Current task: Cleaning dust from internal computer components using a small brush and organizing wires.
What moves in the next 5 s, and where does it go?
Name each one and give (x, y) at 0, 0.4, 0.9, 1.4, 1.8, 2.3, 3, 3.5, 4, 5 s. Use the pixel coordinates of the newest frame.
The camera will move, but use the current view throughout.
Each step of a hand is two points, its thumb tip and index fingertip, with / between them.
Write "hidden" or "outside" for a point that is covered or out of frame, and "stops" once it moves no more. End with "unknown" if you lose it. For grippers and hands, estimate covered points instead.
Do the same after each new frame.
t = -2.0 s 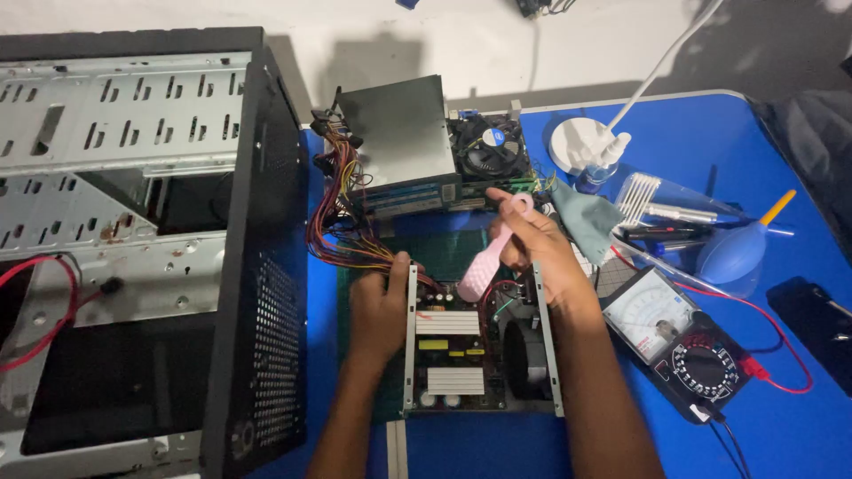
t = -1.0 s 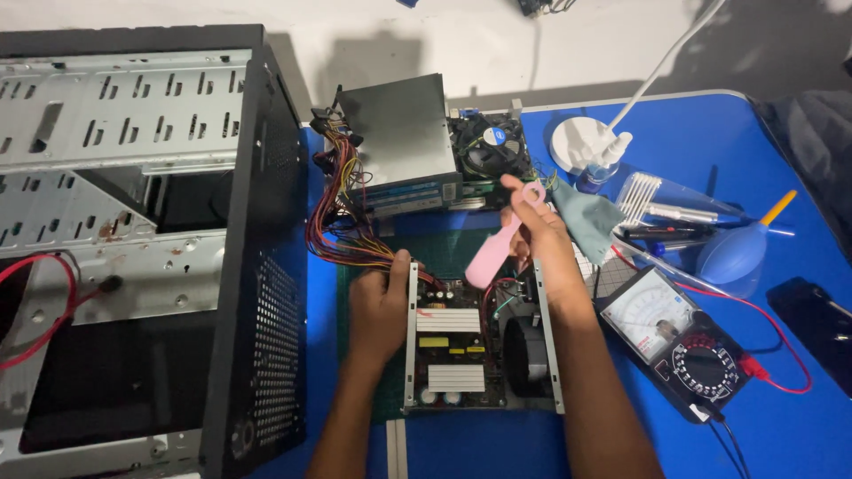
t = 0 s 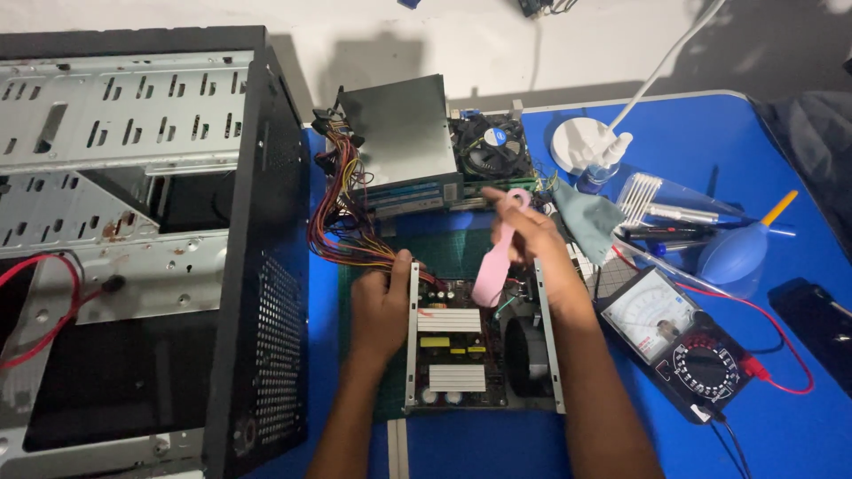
pink cleaning brush: (501, 251) (500, 251) (510, 238) (515, 231) (516, 230) (517, 231) (517, 230) (515, 229) (514, 231) (504, 238)
left hand: (404, 252)/(423, 274) (401, 251)/(422, 273) (387, 255)/(383, 306) (488, 294)/(487, 269) (495, 295)/(491, 289) (496, 295)/(495, 275) (495, 295)/(493, 276) (499, 293)/(500, 271) (478, 303)/(481, 285) (511, 356)/(512, 316)
right hand: (504, 203)/(488, 192) (502, 201)/(488, 192) (528, 190)/(516, 174) (537, 183)/(524, 173) (537, 185)/(525, 174) (540, 186)/(527, 175) (540, 184)/(526, 174) (536, 186)/(522, 176) (535, 186)/(523, 177) (513, 196)/(506, 177)

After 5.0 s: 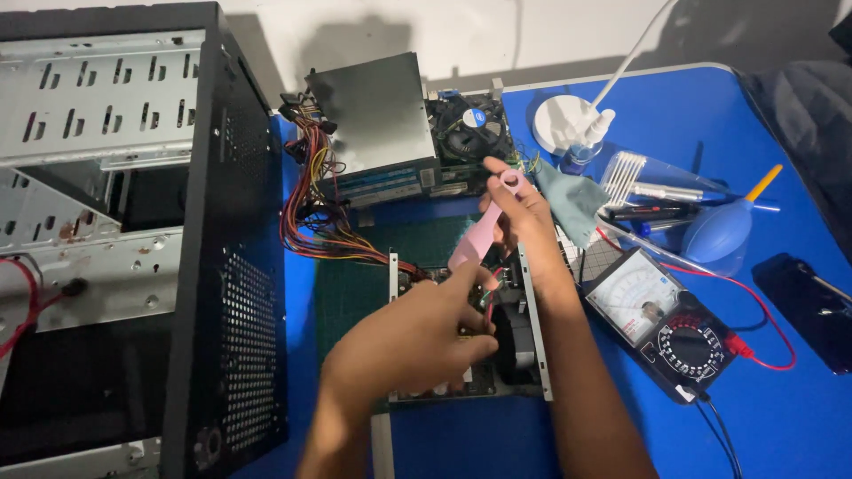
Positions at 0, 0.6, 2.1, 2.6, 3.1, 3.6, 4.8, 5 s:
pink cleaning brush: (486, 224) (486, 234) (480, 234) (483, 246) (480, 253) (482, 240) stops
left hand: (492, 346)/(493, 305) (465, 261)/(469, 251) (366, 246)/(396, 261) stops
right hand: (493, 179)/(486, 159) (493, 179)/(470, 175) (498, 183)/(496, 157) (479, 198)/(474, 168) (475, 201)/(471, 171) (488, 188)/(483, 163) (491, 187)/(482, 166) (495, 184)/(490, 161)

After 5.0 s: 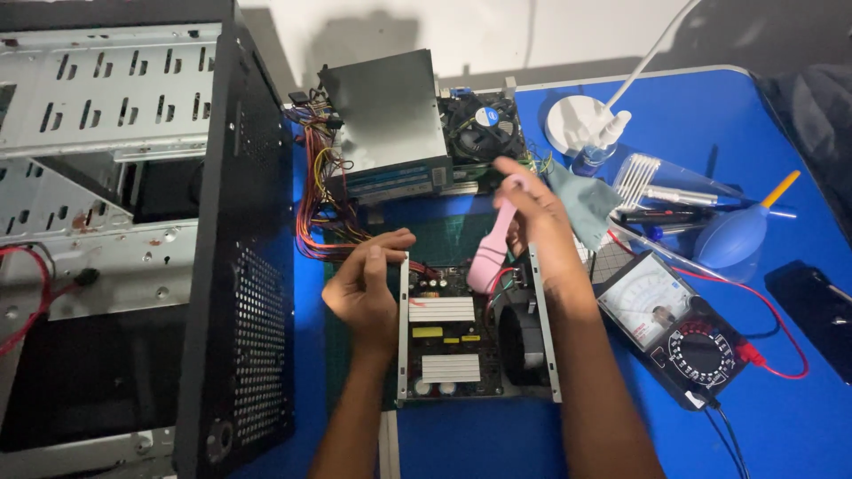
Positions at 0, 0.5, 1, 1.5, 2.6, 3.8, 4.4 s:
pink cleaning brush: (497, 238) (494, 236) (499, 235) (497, 236) (478, 235) (466, 247) (459, 255)
right hand: (509, 183)/(504, 159) (507, 182)/(503, 160) (513, 179)/(509, 161) (508, 180)/(504, 162) (498, 189)/(498, 172) (505, 200)/(486, 190) (491, 216)/(470, 209)

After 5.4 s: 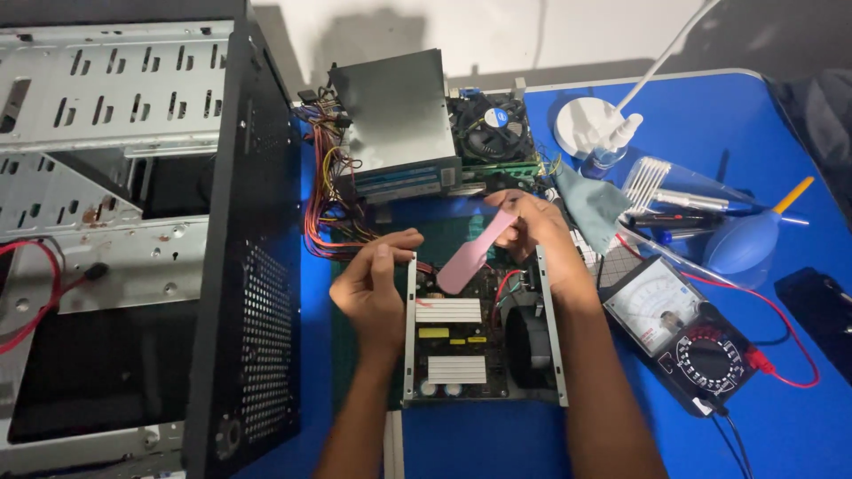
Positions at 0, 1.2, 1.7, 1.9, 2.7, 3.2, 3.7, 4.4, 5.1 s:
pink cleaning brush: (477, 247) (469, 260) (461, 264) (462, 262) (462, 256) (472, 253) (477, 250) (479, 240) (481, 238)
right hand: (506, 212)/(488, 201) (506, 228)/(496, 228) (495, 235)/(476, 230) (491, 229)/(471, 223) (494, 225)/(472, 218) (498, 215)/(475, 211) (492, 207)/(476, 202) (504, 195)/(486, 192) (505, 192)/(485, 188)

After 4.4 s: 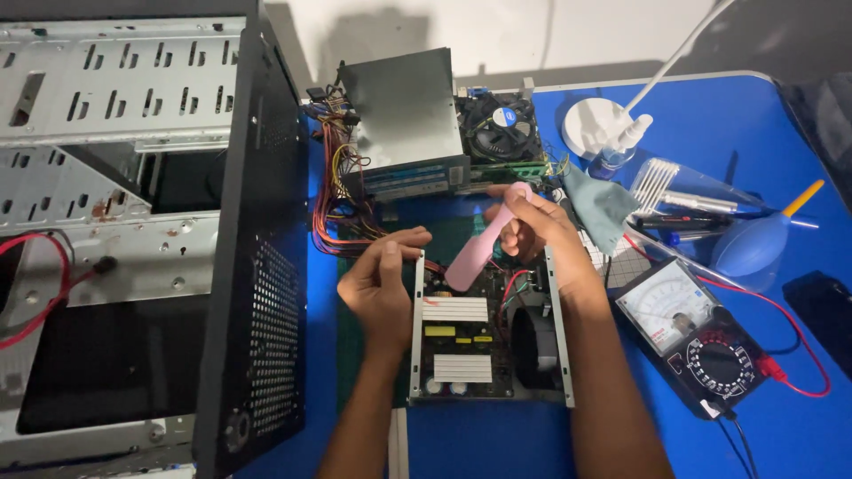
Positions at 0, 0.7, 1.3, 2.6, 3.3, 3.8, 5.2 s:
pink cleaning brush: (486, 239) (488, 237) (492, 226) (499, 235) (507, 233) (500, 256) (505, 237)
right hand: (511, 195)/(494, 191) (513, 191)/(492, 187) (528, 179)/(509, 172) (525, 185)/(506, 187) (532, 173)/(511, 174) (505, 195)/(490, 204) (521, 178)/(504, 185)

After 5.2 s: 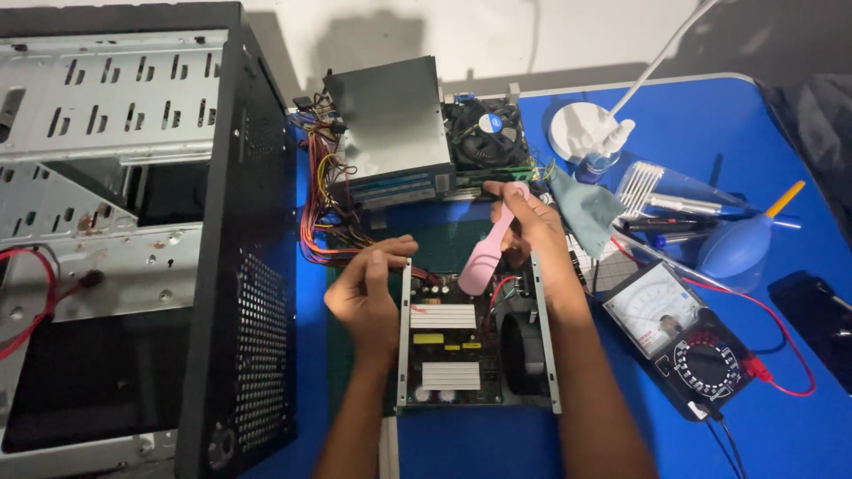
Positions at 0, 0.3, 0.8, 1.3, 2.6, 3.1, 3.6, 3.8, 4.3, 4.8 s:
right hand: (506, 185)/(489, 191) (505, 182)/(486, 203) (512, 185)/(492, 183) (517, 179)/(496, 173) (511, 187)/(501, 176) (515, 185)/(506, 170) (516, 190)/(510, 169) (498, 198)/(487, 181) (511, 189)/(502, 173) (498, 198)/(488, 184)

